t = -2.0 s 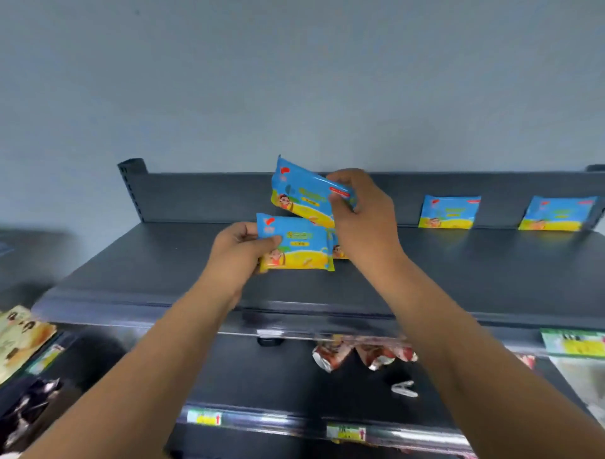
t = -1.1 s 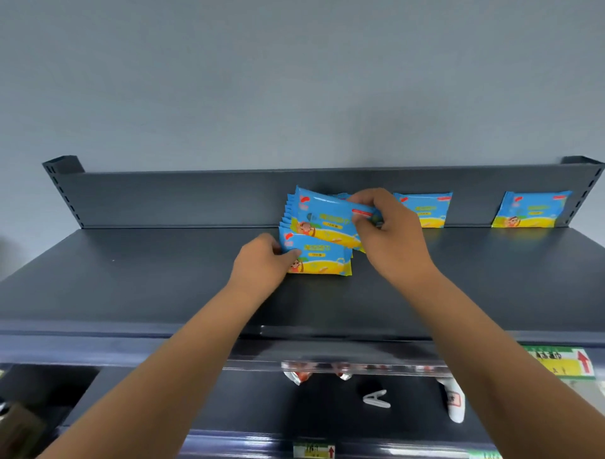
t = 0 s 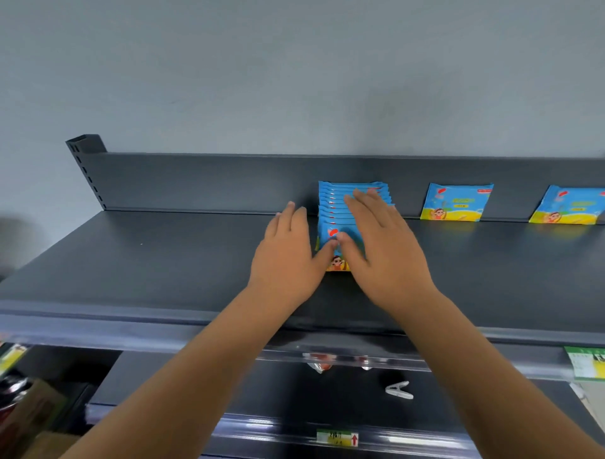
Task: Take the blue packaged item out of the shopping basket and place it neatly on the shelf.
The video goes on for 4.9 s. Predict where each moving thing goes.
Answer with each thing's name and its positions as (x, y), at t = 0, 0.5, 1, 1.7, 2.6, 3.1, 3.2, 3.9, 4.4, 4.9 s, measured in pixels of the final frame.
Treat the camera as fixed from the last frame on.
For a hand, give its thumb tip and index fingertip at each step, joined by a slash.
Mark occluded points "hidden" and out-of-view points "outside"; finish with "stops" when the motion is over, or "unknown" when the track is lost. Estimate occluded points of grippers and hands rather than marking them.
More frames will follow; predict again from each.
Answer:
blue and yellow wipes pack: hidden hidden hidden hidden outside outside outside outside (45, 329) (368, 164)
blue and yellow wipes pack: hidden hidden outside outside outside outside outside outside (186, 288) (472, 142)
left hand: (334, 240)/(300, 209) (122, 271)/(94, 237) outside outside outside outside outside outside (17, 354)/(5, 350) (356, 177)/(347, 166)
right hand: (344, 234)/(352, 201) (122, 268)/(137, 230) outside outside outside outside outside outside (226, 297)/(229, 279) (504, 147)/(506, 137)

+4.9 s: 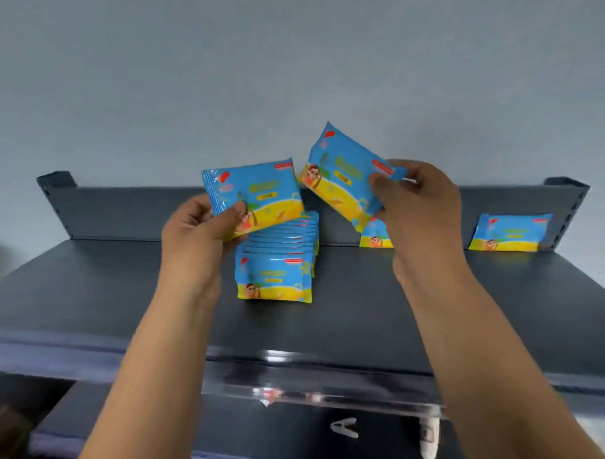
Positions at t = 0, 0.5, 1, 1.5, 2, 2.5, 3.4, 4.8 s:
blue and yellow wipes pack: (255, 197) (400, 191) (395, 232) hidden hidden hidden hidden hidden
blue and yellow wipes pack: (348, 176) (468, 123) (423, 156) (401, 229) (396, 236) hidden hidden hidden
left hand: (242, 208)/(236, 199) (391, 199)/(384, 189) (377, 228)/(363, 227) (406, 247)/(369, 228) (387, 226)/(369, 230) (399, 200)/(369, 175) (148, 235)/(84, 228) outside
right hand: (375, 180)/(379, 171) (496, 116)/(503, 104) (451, 150)/(453, 138) (421, 221)/(420, 210) (415, 227)/(425, 208) (413, 199)/(413, 182) (164, 224)/(172, 192) outside

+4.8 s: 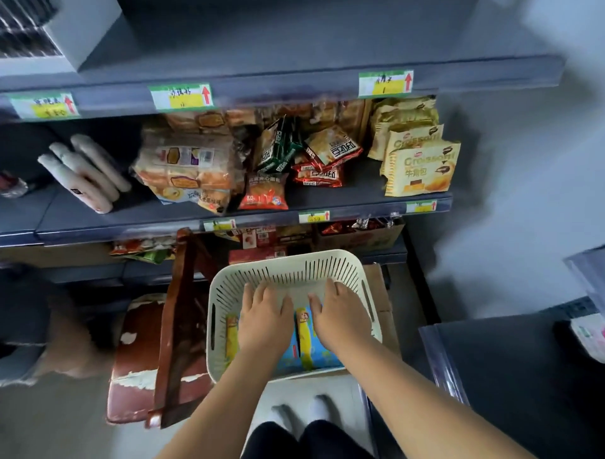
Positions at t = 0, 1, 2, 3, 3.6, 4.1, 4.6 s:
blue and yellow wipes pack: hidden (279, 311) (397, 225) hidden hidden hidden hidden
blue and yellow wipes pack: (317, 341) (307, 288) outside hidden hidden hidden hidden
left hand: (284, 294)/(272, 286) (280, 312)/(266, 308) (366, 224)/(361, 213) unknown
right hand: (312, 292)/(329, 278) (325, 300)/(312, 268) (586, 337)/outside unknown

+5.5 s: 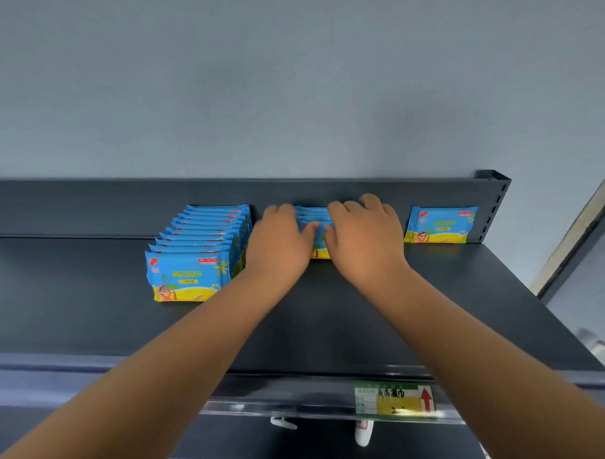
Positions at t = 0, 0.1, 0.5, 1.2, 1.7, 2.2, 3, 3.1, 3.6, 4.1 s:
left hand: (314, 222)/(295, 219) (307, 212)/(287, 209) (154, 225)/(138, 230) outside outside outside outside outside outside outside
right hand: (333, 229)/(341, 221) (325, 218)/(338, 216) (186, 231)/(206, 220) outside outside outside outside outside outside outside

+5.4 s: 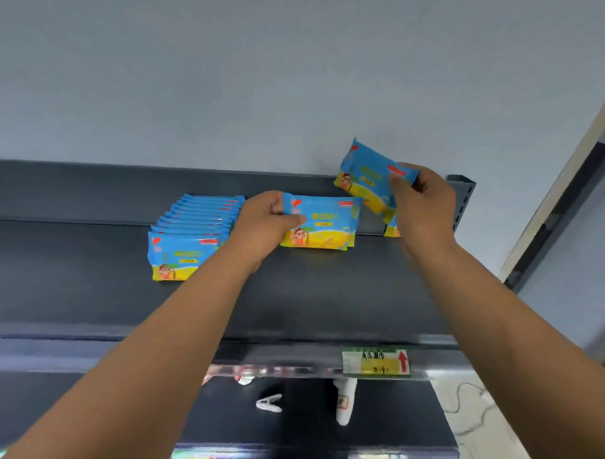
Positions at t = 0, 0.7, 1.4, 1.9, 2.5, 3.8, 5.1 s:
blue and yellow wipes pack: (319, 222) (327, 232) hidden hidden hidden hidden hidden
blue and yellow wipes pack: (373, 180) (339, 195) (322, 239) stops
left hand: (302, 224)/(294, 219) (309, 226)/(289, 233) (309, 240)/(288, 245) (306, 211)/(285, 190) (26, 226)/outside outside outside
right hand: (396, 176)/(392, 170) (362, 189)/(358, 180) (344, 235)/(342, 210) (328, 220)/(343, 191) (49, 254)/(64, 204) outside outside

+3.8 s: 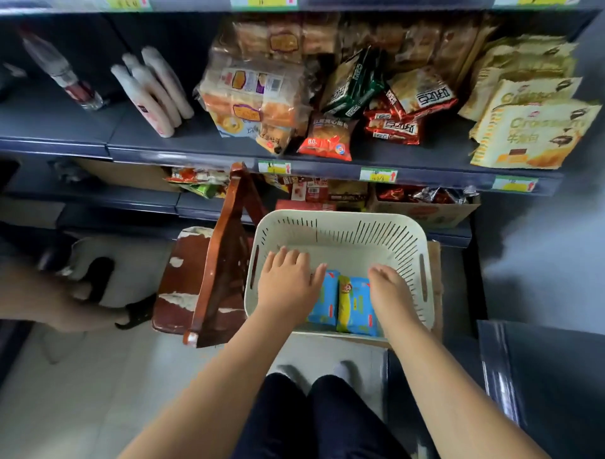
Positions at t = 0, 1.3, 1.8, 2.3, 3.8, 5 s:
blue and yellow wipes pack: hidden (320, 233) (352, 210) outside hidden hidden
blue and yellow wipes pack: (359, 306) (374, 214) (449, 207) hidden hidden hidden
left hand: (321, 264)/(304, 262) (308, 227)/(309, 210) (325, 199)/(325, 190) outside unknown
right hand: (371, 272)/(367, 275) (394, 229)/(392, 195) (507, 254)/(519, 214) unknown

